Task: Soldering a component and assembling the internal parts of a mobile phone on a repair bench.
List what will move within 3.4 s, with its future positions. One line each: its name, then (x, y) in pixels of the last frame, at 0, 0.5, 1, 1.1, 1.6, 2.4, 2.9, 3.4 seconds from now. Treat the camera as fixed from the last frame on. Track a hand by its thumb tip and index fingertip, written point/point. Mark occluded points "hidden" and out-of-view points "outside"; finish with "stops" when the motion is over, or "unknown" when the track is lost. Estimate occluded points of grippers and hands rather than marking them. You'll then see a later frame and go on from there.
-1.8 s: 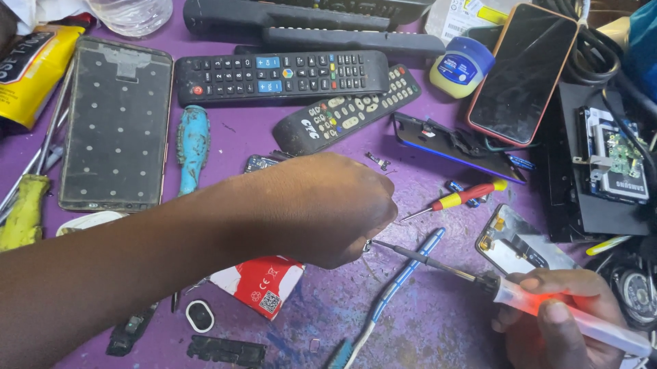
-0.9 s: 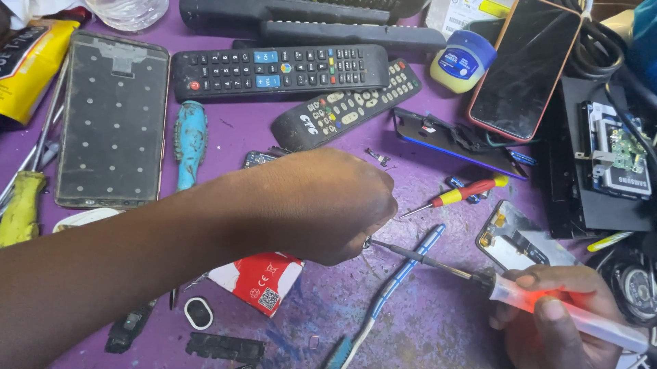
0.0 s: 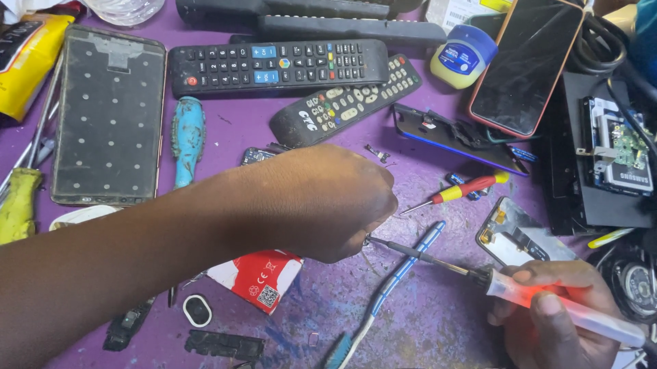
right hand: (542, 300)/(529, 274) (543, 300)/(532, 274) (560, 300)/(540, 276) stops

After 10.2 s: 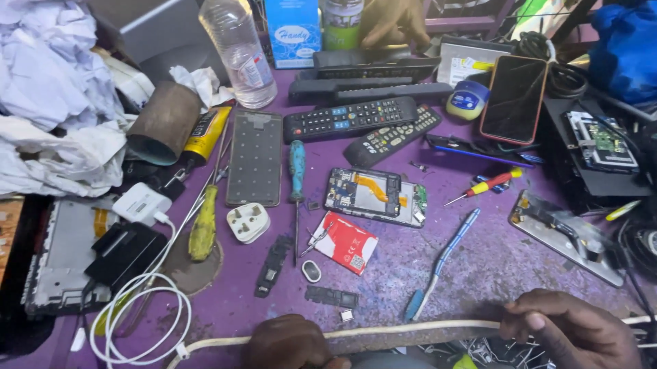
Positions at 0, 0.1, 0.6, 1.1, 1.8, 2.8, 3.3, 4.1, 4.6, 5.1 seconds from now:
thin metal rod: hidden hidden hidden hidden (188, 156) outside (422, 12) hidden hidden hidden
left hand: (351, 357)/outside (351, 359)/outside (189, 276)/(176, 242) (189, 240)/(182, 208) (199, 217)/(168, 227) (378, 4)/outside (405, 35)/(414, 7) (333, 231)/(355, 154) (330, 217)/(350, 160) (349, 222)/(363, 153)
right hand: (526, 318)/(509, 310) (518, 316)/(503, 308) (499, 306)/(484, 300) (496, 306)/(481, 300) (502, 315)/(484, 311) (505, 315)/(489, 312) (502, 311)/(490, 314) (490, 252)/(475, 222) (413, 235)/(406, 168) (412, 229)/(407, 163)

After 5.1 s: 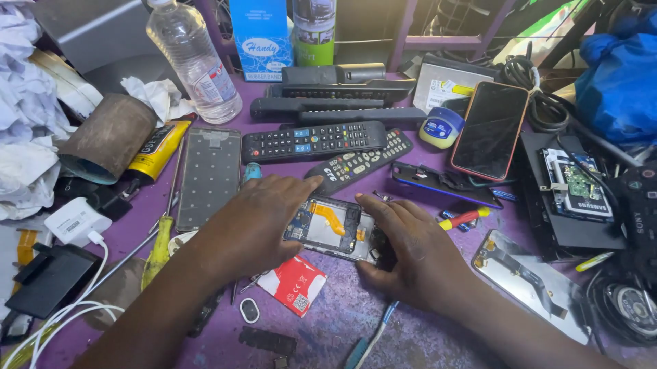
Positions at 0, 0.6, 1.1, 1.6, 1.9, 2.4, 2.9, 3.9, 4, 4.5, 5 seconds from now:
opened phone with orange flex cable: (335, 229) (357, 204) (332, 208) (349, 231) (345, 229) (309, 198) (308, 198) (316, 198) (315, 199) (323, 190) (353, 156)
black plastic inner frame: (350, 229) (380, 209) (360, 218) (374, 241) (376, 241) (397, 209) hidden hidden hidden hidden (364, 244)
left hand: (300, 252)/(320, 179) (318, 223)/(297, 128) (368, 251)/(380, 209) (373, 283)/(373, 232) (368, 276)/(370, 226) (343, 243)/(336, 197) (341, 243)/(335, 197) (336, 234)/(345, 205) (335, 234)/(344, 205) (317, 211)/(317, 196) (291, 197)/(258, 150)
right hand: (363, 267)/(359, 197) (393, 250)/(398, 184) (369, 263)/(380, 194) (385, 197)/(389, 214) (389, 209)/(383, 206) (403, 194)/(405, 194) (373, 229)/(360, 211) (369, 230)/(365, 217) (368, 231)/(365, 217) (371, 232)/(363, 205) (385, 210)/(386, 182)

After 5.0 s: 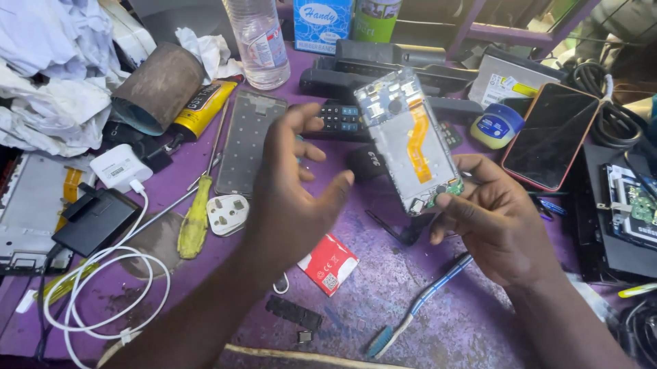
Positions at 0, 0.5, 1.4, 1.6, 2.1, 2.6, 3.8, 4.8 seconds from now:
opened phone with orange flex cable: (410, 141) (402, 145) (421, 135) (422, 133) (424, 134) (447, 123) (438, 130) (469, 114)
crumpled white tissue: (209, 55) (209, 55) (221, 55) (220, 56) outside (273, 21) (308, 111) (330, 115)
left hand: (348, 174)/(322, 120) (399, 230)/(393, 201) (211, 50)/(197, 37) (213, 48)/(198, 37) outside outside (387, 164)/(373, 171) (428, 171)/(421, 166)
right hand: (440, 203)/(442, 174) (425, 211)/(432, 180) (439, 198)/(447, 171) (440, 199)/(449, 171) (442, 198)/(451, 170) (460, 186)/(468, 163) (453, 188)/(451, 160) (477, 183)/(486, 149)

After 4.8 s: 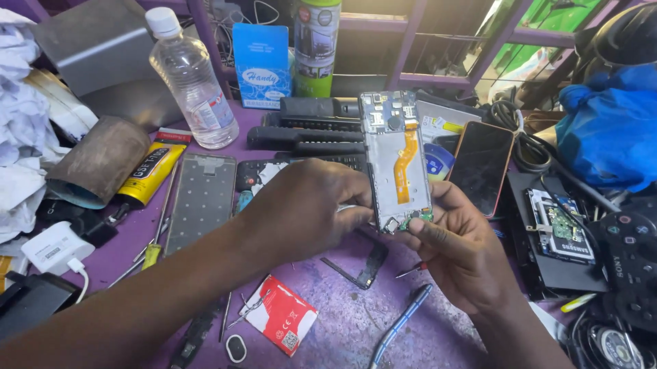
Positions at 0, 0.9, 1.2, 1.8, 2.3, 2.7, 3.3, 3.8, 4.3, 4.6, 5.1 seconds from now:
opened phone with orange flex cable: (396, 162) (401, 152) (431, 138) (488, 118) (438, 135) (448, 136) (370, 180) (319, 210) (355, 242) (348, 233) (333, 224)
crumpled white tissue: (269, 176) (289, 201) (310, 230) (350, 258) (427, 298) (206, 59) (256, 151) stops
small torn tissue piece: hidden hidden hidden hidden hidden (462, 260) (426, 299) (418, 275) (408, 228) (394, 230) (387, 224)
left hand: (368, 217)/(361, 213) (381, 236)/(371, 234) (418, 239)/(399, 243) (468, 257)/(456, 246) (419, 292)/(426, 297) (314, 144)/(319, 144) (336, 189)/(370, 174) (316, 194)/(354, 193) (371, 243)/(397, 229) (365, 237)/(391, 218) (349, 220)/(374, 199)
right hand: (412, 223)/(417, 191) (415, 218)/(415, 189) (435, 208)/(436, 179) (475, 193)/(490, 170) (452, 218)/(454, 192) (462, 200)/(464, 180) (402, 238)/(404, 217) (402, 216)/(392, 216) (415, 233)/(415, 181) (393, 233)/(401, 186) (388, 234)/(391, 188)

